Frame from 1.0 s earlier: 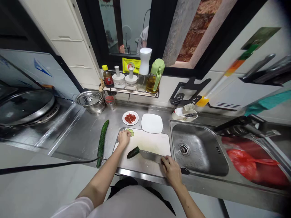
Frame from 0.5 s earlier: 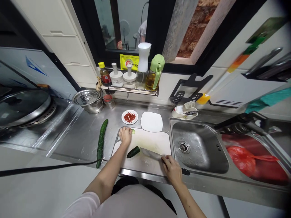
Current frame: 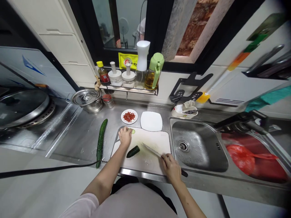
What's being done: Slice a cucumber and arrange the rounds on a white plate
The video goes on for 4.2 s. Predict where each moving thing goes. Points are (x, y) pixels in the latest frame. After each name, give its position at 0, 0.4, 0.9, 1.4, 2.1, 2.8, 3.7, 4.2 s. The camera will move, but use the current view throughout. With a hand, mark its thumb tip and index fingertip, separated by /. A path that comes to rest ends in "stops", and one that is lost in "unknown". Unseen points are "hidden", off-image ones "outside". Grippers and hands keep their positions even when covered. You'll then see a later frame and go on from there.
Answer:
cleaver with black handle: (157, 154) (161, 147) (159, 148) (156, 150) (142, 148) (140, 148) stops
left hand: (131, 131)/(132, 130) (126, 132)/(126, 128) (131, 133)/(132, 133) (131, 136)/(131, 135) (134, 148)/(136, 146) (135, 148)/(136, 147) stops
right hand: (163, 158)/(161, 156) (162, 153)/(161, 156) (159, 154)/(158, 157) (155, 153)/(155, 155) (147, 155)/(147, 156) (146, 157)/(145, 157) stops

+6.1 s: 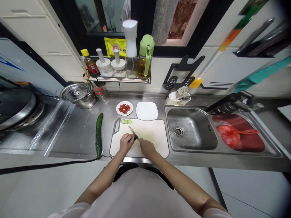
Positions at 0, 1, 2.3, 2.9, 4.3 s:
cleaver with black handle: (136, 136) (135, 135) (136, 137) (135, 135) (149, 140)
left hand: (133, 137)/(134, 138) (133, 137)/(134, 138) (133, 137)/(134, 138) (133, 136)/(134, 138) (139, 135)/(140, 134)
right hand: (142, 144)/(141, 142) (143, 144)/(140, 142) (142, 145)/(139, 143) (142, 142)/(138, 141) (152, 141)/(147, 136)

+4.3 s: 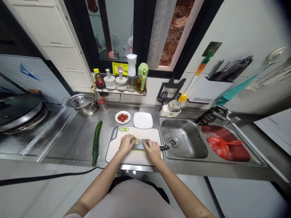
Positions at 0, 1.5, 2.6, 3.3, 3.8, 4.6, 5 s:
cleaver with black handle: (145, 145) (145, 147) (141, 138) (133, 141) stops
thin cucumber rounds: (137, 142) (129, 129) stops
left hand: (135, 140)/(136, 140) (127, 128)/(127, 129) (124, 140)/(126, 139) (128, 143)/(130, 141) stops
right hand: (147, 146)/(143, 142) (152, 149)/(149, 145) (145, 144)/(144, 147) (138, 147)/(138, 149) (137, 147)/(137, 148) stops

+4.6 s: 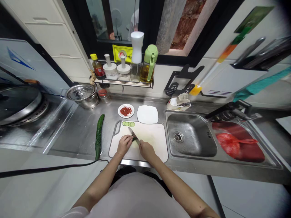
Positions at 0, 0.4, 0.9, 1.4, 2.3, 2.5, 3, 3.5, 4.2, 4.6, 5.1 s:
cleaver with black handle: (135, 137) (135, 136) (136, 138) (136, 138) (134, 137) (133, 136) (134, 136) (133, 136) (135, 137) (142, 141) (147, 145)
left hand: (131, 139)/(133, 137) (131, 139)/(133, 137) (131, 139)/(133, 137) (131, 139)/(133, 137) (131, 139)/(133, 137) (131, 139)/(134, 137) (131, 139)/(134, 137) (131, 139)/(133, 137) (131, 138)/(132, 136) (128, 132)/(128, 129) (142, 141)/(141, 139)
right hand: (141, 144)/(140, 145) (141, 145)/(139, 144) (142, 148)/(140, 147) (142, 148)/(139, 146) (141, 146)/(138, 145) (140, 145)/(137, 143) (140, 145)/(137, 143) (139, 144)/(136, 142) (141, 144)/(140, 144) (150, 147)/(147, 145) (151, 147)/(148, 143)

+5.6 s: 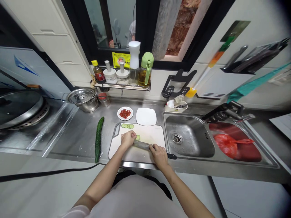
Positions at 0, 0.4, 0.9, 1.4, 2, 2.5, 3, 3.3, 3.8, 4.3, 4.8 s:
cleaver with black handle: (147, 147) (150, 145) (151, 145) (151, 144) (153, 137) (146, 139) (137, 139) (135, 139) stops
thin cucumber rounds: (138, 137) (133, 129) stops
left hand: (135, 136)/(135, 136) (130, 127)/(131, 128) (132, 124)/(133, 126) (132, 126)/(133, 126) (125, 130)/(126, 129) (130, 140)/(131, 138) stops
right hand: (153, 149)/(150, 146) (158, 150)/(154, 146) (157, 149)/(155, 146) (157, 148)/(154, 145) (155, 142)/(155, 146) (147, 143)/(148, 145) (141, 145)/(140, 145) (140, 145)/(139, 145) (139, 146)/(138, 145) (140, 147)/(138, 146) (141, 149)/(139, 148)

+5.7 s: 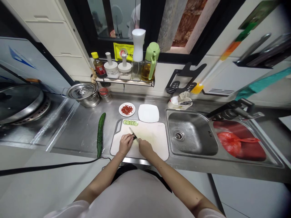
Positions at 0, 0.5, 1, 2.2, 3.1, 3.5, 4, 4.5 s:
cleaver with black handle: (135, 136) (136, 138) (136, 136) (134, 134) (136, 133) (145, 142) (149, 143) (149, 145)
thin cucumber rounds: hidden hidden hidden hidden (138, 136) (143, 141) (144, 140) (144, 138)
left hand: (132, 138)/(134, 136) (132, 138)/(134, 136) (132, 138)/(134, 136) (132, 138)/(134, 136) (132, 137)/(133, 136) (128, 134)/(129, 130) (143, 140)/(143, 139) (142, 137)/(142, 137)
right hand: (141, 144)/(139, 142) (143, 147)/(140, 145) (142, 145)/(139, 143) (139, 142)/(137, 140) (142, 142)/(141, 141) (152, 145)/(149, 144) (153, 145)/(149, 140) (154, 147)/(151, 142)

